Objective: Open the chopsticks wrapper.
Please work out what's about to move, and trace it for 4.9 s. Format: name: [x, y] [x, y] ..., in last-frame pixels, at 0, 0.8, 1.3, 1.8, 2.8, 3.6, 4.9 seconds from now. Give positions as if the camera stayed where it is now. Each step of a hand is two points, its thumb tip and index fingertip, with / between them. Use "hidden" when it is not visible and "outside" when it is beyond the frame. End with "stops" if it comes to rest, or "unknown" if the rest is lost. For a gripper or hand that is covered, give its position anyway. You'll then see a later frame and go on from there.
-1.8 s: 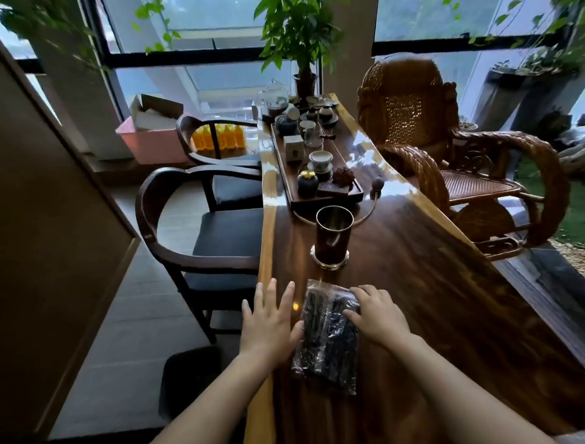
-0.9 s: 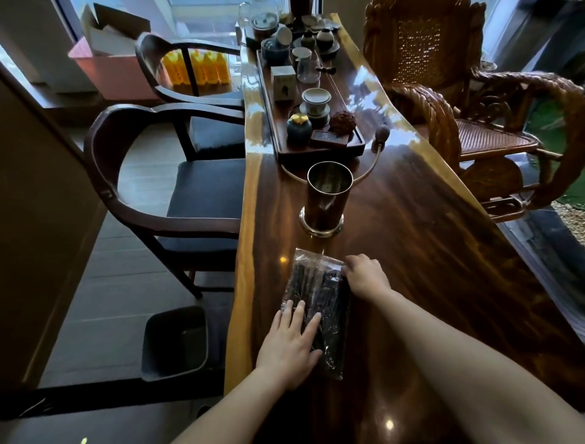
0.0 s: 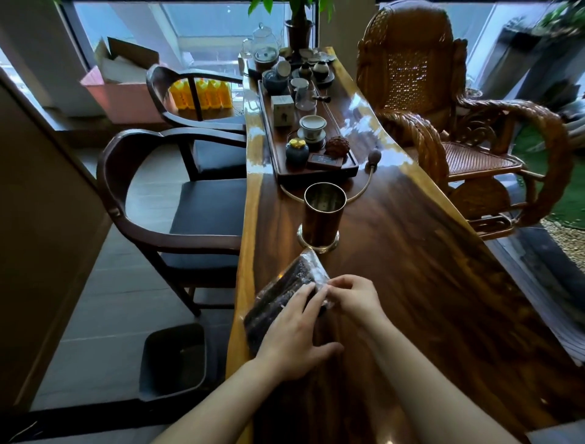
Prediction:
clear plastic wrapper: [286, 300] [274, 334] [275, 359] [282, 379] [293, 369] [315, 321] [319, 320]
bundle of black chopsticks: [282, 305] [269, 345] [264, 371] [266, 393] [277, 411] [307, 354] [314, 301]
left hand: [339, 341]/[325, 283] [282, 272]/[294, 269] [297, 288]/[300, 273] [298, 287]/[307, 293] [282, 287]/[292, 291] [307, 287]/[294, 266] [293, 272]/[286, 271]
right hand: [321, 289]/[323, 289] [287, 288]/[288, 260] [299, 274]/[296, 277] [285, 288]/[301, 289] [355, 274]/[353, 279] [314, 272]/[319, 273] [319, 248]/[322, 251]

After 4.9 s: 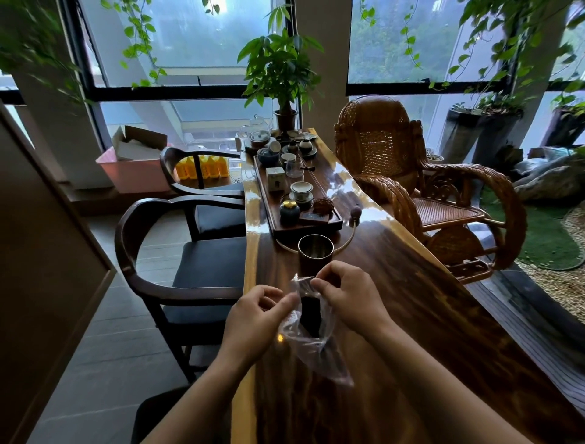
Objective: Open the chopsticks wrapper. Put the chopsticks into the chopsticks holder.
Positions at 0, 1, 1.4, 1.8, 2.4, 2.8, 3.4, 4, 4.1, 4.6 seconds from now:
clear plastic wrapper: [315, 332] [281, 351] [282, 341] [297, 326] [318, 314] [296, 278] [293, 260] [323, 255] [323, 253] [339, 242]
bundle of black chopsticks: [311, 318] [276, 341] [278, 349] [302, 339] [318, 338] [307, 305] [306, 286] [328, 283] [330, 281] [343, 277]
left hand: [293, 300]/[287, 301] [262, 303]/[267, 308] [244, 298]/[244, 292] [258, 316]/[242, 290] [317, 315]/[313, 296] [289, 280]/[292, 275] [287, 264]/[293, 255] [319, 256]/[318, 247] [322, 252]/[322, 245] [333, 240]/[336, 238]
right hand: [312, 280]/[315, 282] [299, 338]/[300, 339] [303, 315]/[304, 320] [305, 291]/[303, 290] [326, 240]/[317, 233] [354, 265]/[350, 243] [372, 270]/[368, 269] [383, 272]/[386, 269] [383, 268]/[385, 263] [375, 261]/[371, 259]

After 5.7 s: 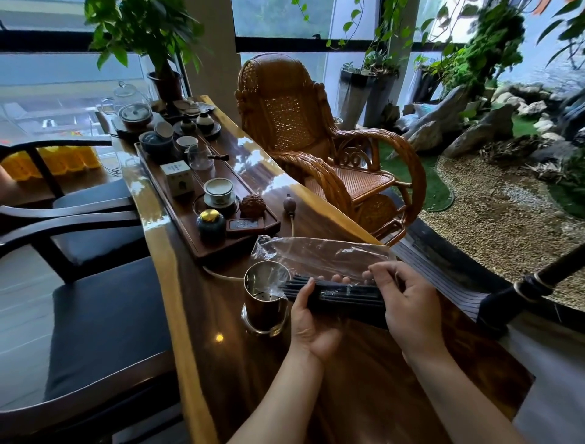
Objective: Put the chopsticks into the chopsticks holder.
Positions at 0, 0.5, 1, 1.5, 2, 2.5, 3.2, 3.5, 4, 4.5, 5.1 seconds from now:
clear plastic wrapper: [322, 272] [311, 263] [309, 260] [304, 248] [292, 239] [287, 241] [298, 232] [321, 234] [384, 264] [374, 322] [363, 346]
bundle of black chopsticks: [334, 298] [317, 286] [302, 284] [295, 276] [271, 279] stops
left hand: [323, 281]/[339, 281] [310, 276]/[334, 276] [306, 272]/[331, 270] [298, 275]/[323, 273] [293, 278]/[318, 275] [292, 278]/[315, 277] [292, 280]/[319, 281] [311, 282]/[332, 285] [353, 299]/[367, 308] [346, 333]/[347, 337] [338, 343]/[332, 344]
right hand: [381, 267]/[370, 269] [359, 242]/[350, 246] [360, 289]/[369, 262] [369, 255]/[365, 249] [352, 229]/[349, 223] [338, 239]/[337, 227] [353, 234]/[352, 230] [385, 242]/[384, 243] [476, 297]/[481, 301] [440, 361]/[457, 337] [413, 379]/[420, 378]

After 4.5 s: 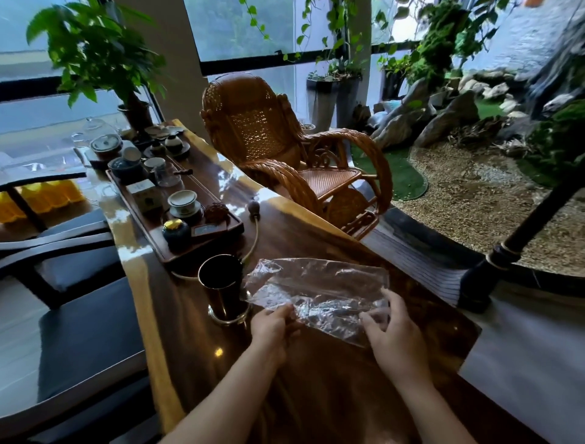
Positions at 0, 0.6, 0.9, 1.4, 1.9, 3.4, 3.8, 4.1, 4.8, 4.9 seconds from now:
clear plastic wrapper: [318, 296] [318, 321] [307, 329] [292, 332] stops
left hand: [291, 307]/[293, 310] [288, 319]/[285, 321] [283, 329]/[276, 321] [227, 303]/[225, 303] [208, 287]/[202, 268] [205, 263]/[206, 255] stops
right hand: [361, 314]/[376, 293] [356, 341]/[362, 339] [345, 350]/[365, 330] [267, 301]/[267, 294] [244, 270]/[244, 267] [217, 242]/[216, 238] [206, 252]/[202, 244] [249, 245]/[248, 243] [244, 254]/[241, 256] [244, 260]/[239, 259]

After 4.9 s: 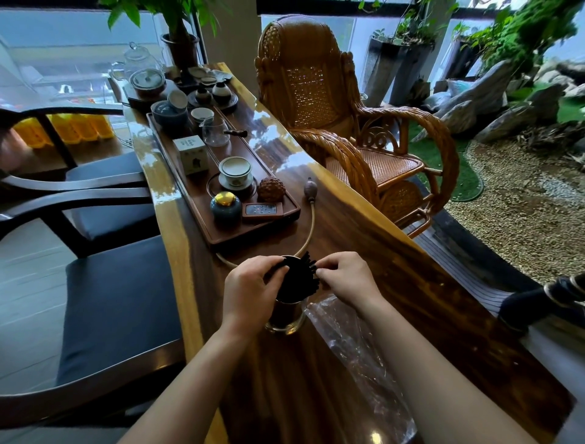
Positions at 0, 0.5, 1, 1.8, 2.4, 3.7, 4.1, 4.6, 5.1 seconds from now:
few black chopsticks: hidden [296, 259] [276, 234] [258, 243] [306, 247] [286, 269] hidden hidden hidden
left hand: [282, 269]/[283, 257] [289, 259]/[292, 246] [279, 247]/[281, 232] [208, 246]/[209, 245] [254, 264]/[258, 263] [266, 310]/[270, 301] [288, 303]/[284, 279] [289, 302]/[293, 289] [295, 298]/[294, 286]
right hand: [319, 270]/[312, 268] [307, 246]/[306, 241] [288, 234]/[284, 220] [326, 239]/[317, 229] [344, 226]/[343, 223] [282, 255]/[281, 249] [334, 268]/[331, 261] [311, 295]/[315, 284] [324, 280]/[320, 269]

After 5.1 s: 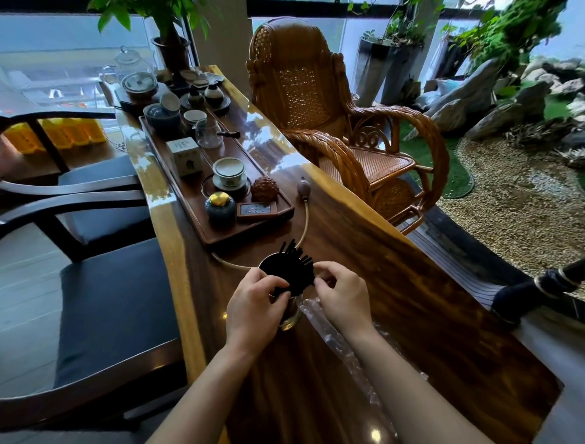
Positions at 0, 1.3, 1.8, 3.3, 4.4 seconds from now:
few black chopsticks: hidden hidden hidden [257, 256] [317, 256]
left hand: [289, 293]/[288, 282] [301, 266]/[298, 251] [292, 252]/[287, 243] [210, 238]/[198, 241] [263, 299]/[258, 284]
right hand: [318, 275]/[314, 264] [300, 250]/[297, 247] [289, 239]/[289, 233] [285, 284]/[285, 249] [327, 238]/[324, 234]

